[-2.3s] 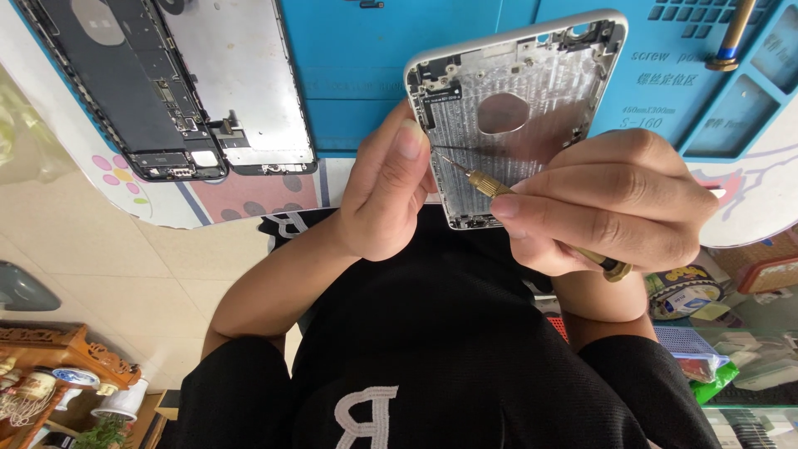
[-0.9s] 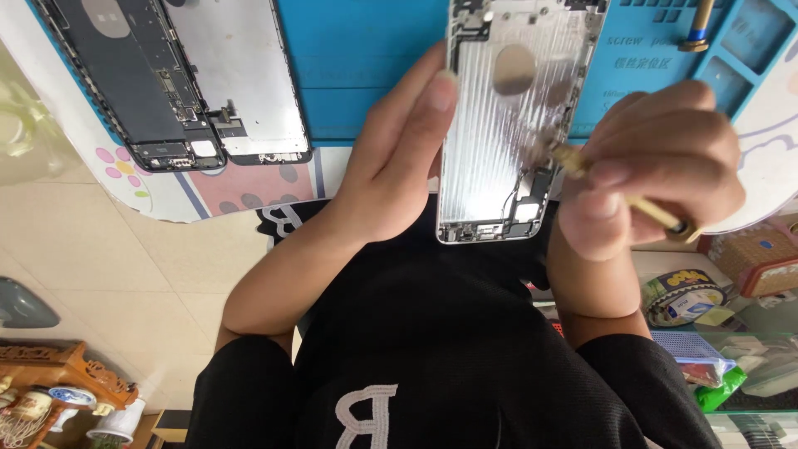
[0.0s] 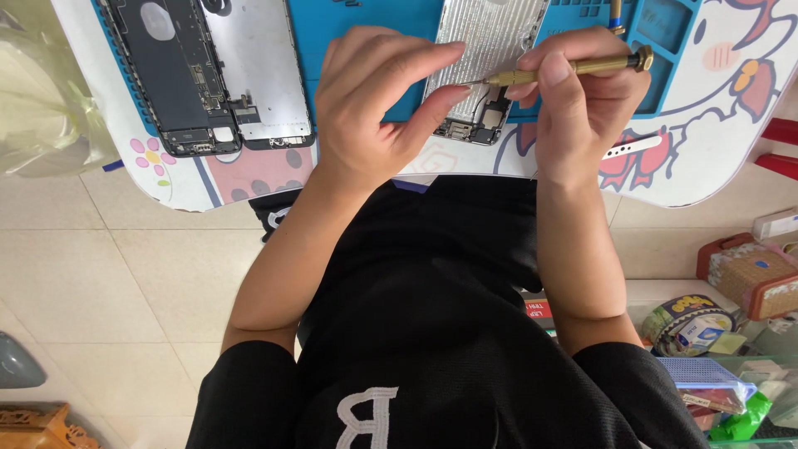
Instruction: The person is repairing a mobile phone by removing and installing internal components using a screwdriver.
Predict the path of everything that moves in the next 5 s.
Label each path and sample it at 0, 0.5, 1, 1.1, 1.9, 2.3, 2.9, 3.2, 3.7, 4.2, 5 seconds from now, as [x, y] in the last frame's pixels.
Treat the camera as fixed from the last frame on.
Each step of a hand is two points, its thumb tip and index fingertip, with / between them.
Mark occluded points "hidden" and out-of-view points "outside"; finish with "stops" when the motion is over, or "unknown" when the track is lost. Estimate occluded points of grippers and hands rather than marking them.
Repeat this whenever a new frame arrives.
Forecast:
silver phone back housing: [486, 44] [486, 44] [486, 44] [486, 44] [486, 44] [495, 60] [491, 133] [468, 142] [445, 226] [451, 261] [457, 265]
gold precision screwdriver: [561, 71] [564, 74] [565, 73] [565, 73] [617, 65] [652, 65] [580, 151] [533, 187] [504, 276] [504, 314] [496, 313]
left hand: [469, 88]/[453, 47] [469, 88]/[453, 76] [470, 95]/[451, 84] [470, 94]/[450, 83] [491, 99]/[443, 17] [487, 107]/[458, 25] [477, 220]/[467, 44] [394, 106]/[448, 95] [372, 195]/[440, 167] [403, 233]/[475, 227] [383, 273]/[422, 252]
right hand: [558, 59]/[543, 61] [563, 65]/[550, 64] [561, 67]/[549, 65] [560, 66]/[548, 64] [619, 61]/[595, 55] [673, 69]/[651, 59] [561, 145]/[572, 128] [507, 177]/[527, 158] [483, 258]/[488, 245] [484, 305]/[485, 293] [478, 307]/[479, 308]

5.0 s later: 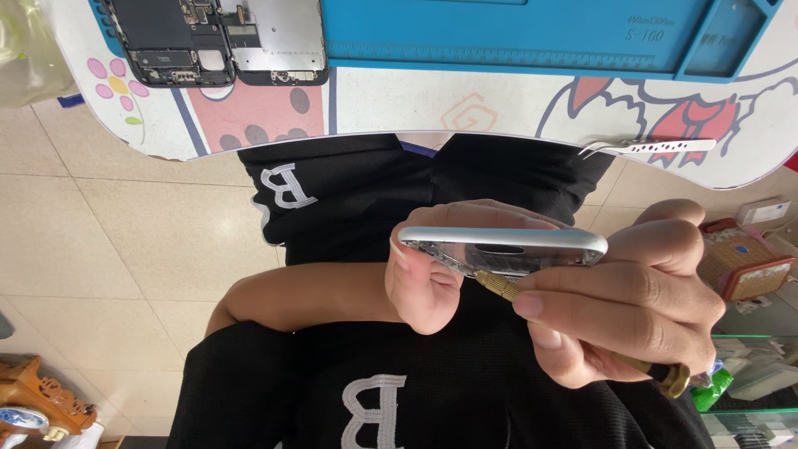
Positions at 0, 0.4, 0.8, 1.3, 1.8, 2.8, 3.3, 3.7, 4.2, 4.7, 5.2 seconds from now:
silver phone back housing: [499, 252] [502, 252] [506, 249] [510, 245] [513, 245] [520, 217] [529, 199] [527, 198] [530, 201] [524, 204] [525, 213]
gold precision screwdriver: [555, 317] [558, 317] [559, 313] [558, 311] [560, 311] [549, 302] [537, 266] [535, 264] [540, 270] [541, 252] [554, 230]
left hand: [400, 249]/[445, 229] [408, 254]/[471, 229] [399, 245]/[469, 217] [409, 231]/[519, 211] [414, 240]/[546, 222] [422, 179]/[515, 181] [443, 142]/[508, 126] [443, 145]/[501, 133] [443, 150]/[498, 143] [444, 143]/[504, 142] [450, 142]/[515, 143]
right hand: [530, 307]/[535, 310] [536, 305]/[537, 308] [529, 305]/[537, 303] [537, 297]/[539, 294] [539, 303]/[537, 300] [519, 297]/[520, 286] [521, 260]/[517, 242] [518, 250]/[518, 236] [521, 256]/[520, 240] [532, 250]/[545, 239] [545, 234]/[564, 211]

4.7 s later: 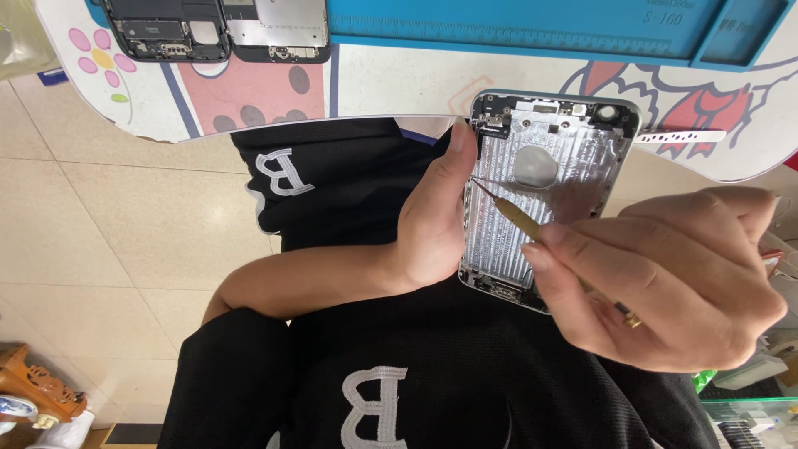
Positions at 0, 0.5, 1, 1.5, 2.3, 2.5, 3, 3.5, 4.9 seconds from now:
silver phone back housing: [541, 200] [541, 208] [540, 209] [533, 206] [538, 209] [534, 203] [537, 206] [522, 196] [531, 170]
gold precision screwdriver: [557, 249] [572, 227] [573, 220] [563, 222] [574, 225] [571, 221] [573, 220] [567, 212] [687, 179]
left hand: [455, 133]/[518, 134] [461, 131]/[528, 135] [464, 130]/[532, 154] [454, 130]/[521, 120] [468, 124]/[549, 147] [465, 119]/[555, 136] [466, 125]/[554, 141] [444, 125]/[512, 127] [458, 127]/[573, 123]
right hand: [546, 247]/[563, 236] [560, 231]/[585, 207] [557, 235]/[585, 191] [551, 238]/[585, 205] [549, 234]/[590, 214] [539, 231]/[585, 215] [550, 225]/[588, 208] [536, 215]/[577, 208] [685, 204]/[743, 179]

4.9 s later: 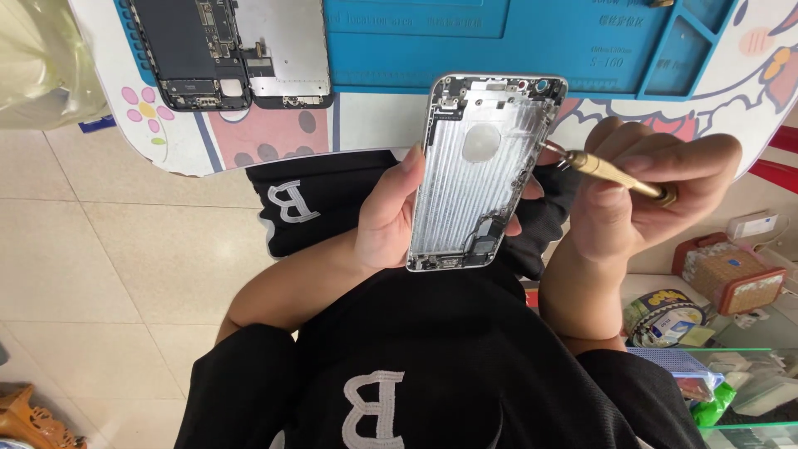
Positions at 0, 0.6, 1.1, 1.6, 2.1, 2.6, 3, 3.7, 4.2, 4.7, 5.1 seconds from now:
silver phone back housing: [479, 175] [473, 187] [484, 209] [499, 174] [549, 41] [587, 11] outside outside outside stops
gold precision screwdriver: [608, 173] [602, 155] [603, 146] [616, 84] [698, 80] [618, 85] [590, 41] [588, 39] [633, 21] [652, 27] [608, 65]
small black flex cable part: hidden hidden hidden hidden outside outside outside outside outside outside [578, 101]
left hand: [413, 143]/[511, 136] [420, 130]/[514, 137] [445, 152]/[531, 168] [477, 117]/[526, 114] outside [541, 39]/outside outside outside outside outside [530, 88]/[531, 77]
right hand: [605, 193]/[654, 171] [600, 168]/[634, 158] [614, 159]/[628, 152] [622, 137]/[594, 125] [581, 145]/[619, 112] [505, 145]/[576, 106] [527, 113]/[557, 67] [529, 113]/[557, 63] [580, 84]/[597, 60] [615, 107]/[611, 81] [544, 130]/[577, 102]

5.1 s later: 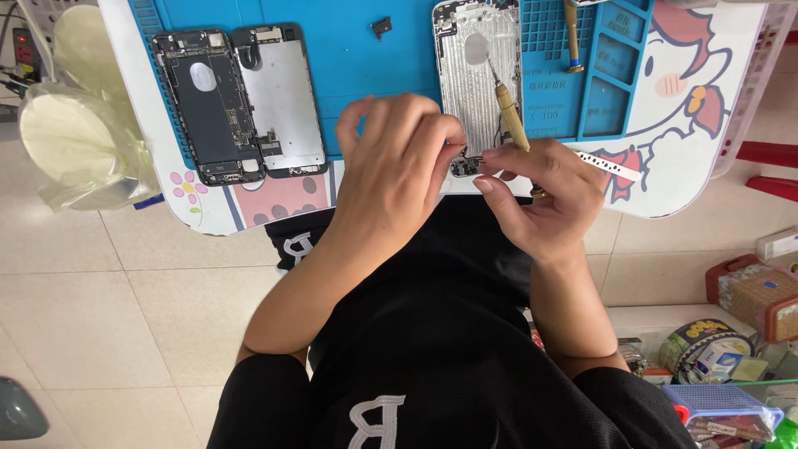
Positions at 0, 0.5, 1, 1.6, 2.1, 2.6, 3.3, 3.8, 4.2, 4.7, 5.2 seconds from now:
silver phone back housing: [480, 85] [480, 85] [480, 85] [480, 85] [480, 85] [481, 116] [490, 112] [485, 116] [477, 156] [473, 142] [475, 121]
gold precision screwdriver: [512, 125] [523, 148] [526, 182] [507, 176] [554, 144] [550, 125] [553, 111] [547, 118] [547, 62] [455, 39] [468, 35]
small black flex cable part: [465, 155] [491, 184] [486, 215] [483, 231] [520, 197] [519, 184] [512, 163] [509, 167] [508, 100] [441, 71] [445, 58]
left hand: [459, 147]/[455, 140] [474, 179]/[472, 169] [477, 216]/[470, 206] [475, 228]/[465, 222] [458, 200]/[474, 171] [451, 207]/[461, 182] [467, 202]/[477, 177] [460, 186]/[484, 169] [461, 219]/[473, 211] stops
right hand: [479, 175]/[497, 152] [495, 173]/[507, 179] [488, 194]/[502, 209] [493, 212]/[498, 202] [530, 189]/[534, 192] [531, 165]/[538, 174] [526, 151]/[533, 150] [532, 155]/[534, 160] [534, 93]/[541, 100] [469, 85]/[470, 80] [470, 74]/[473, 71]

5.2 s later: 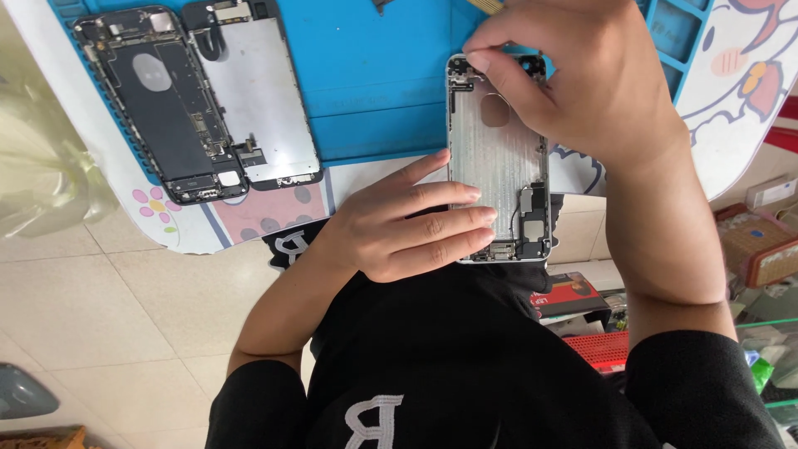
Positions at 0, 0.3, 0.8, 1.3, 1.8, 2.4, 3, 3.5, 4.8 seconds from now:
silver phone back housing: [499, 157] [499, 148] [506, 134] [511, 121] [508, 117] [515, 109] [531, 76] [534, 72] [531, 85]
gold precision screwdriver: [491, 7] [528, 6] [501, 45] [503, 41] [505, 44] [507, 34] [500, 37] [496, 41] [495, 46]
left hand: [471, 244]/[487, 236] [470, 242]/[486, 232] [476, 242]/[486, 230] [473, 240]/[491, 229] [473, 239]/[492, 229] [477, 238]/[495, 228] [498, 237]/[513, 224] [499, 245]/[512, 228] [509, 244]/[522, 241]
right hand: [490, 61]/[495, 58] [526, 69]/[523, 53] [517, 144]/[499, 67] [508, 161]/[497, 64] [505, 161]/[500, 65] [503, 151]/[507, 61] [513, 142]/[502, 65] [510, 141]/[496, 68] [520, 156]/[496, 76]

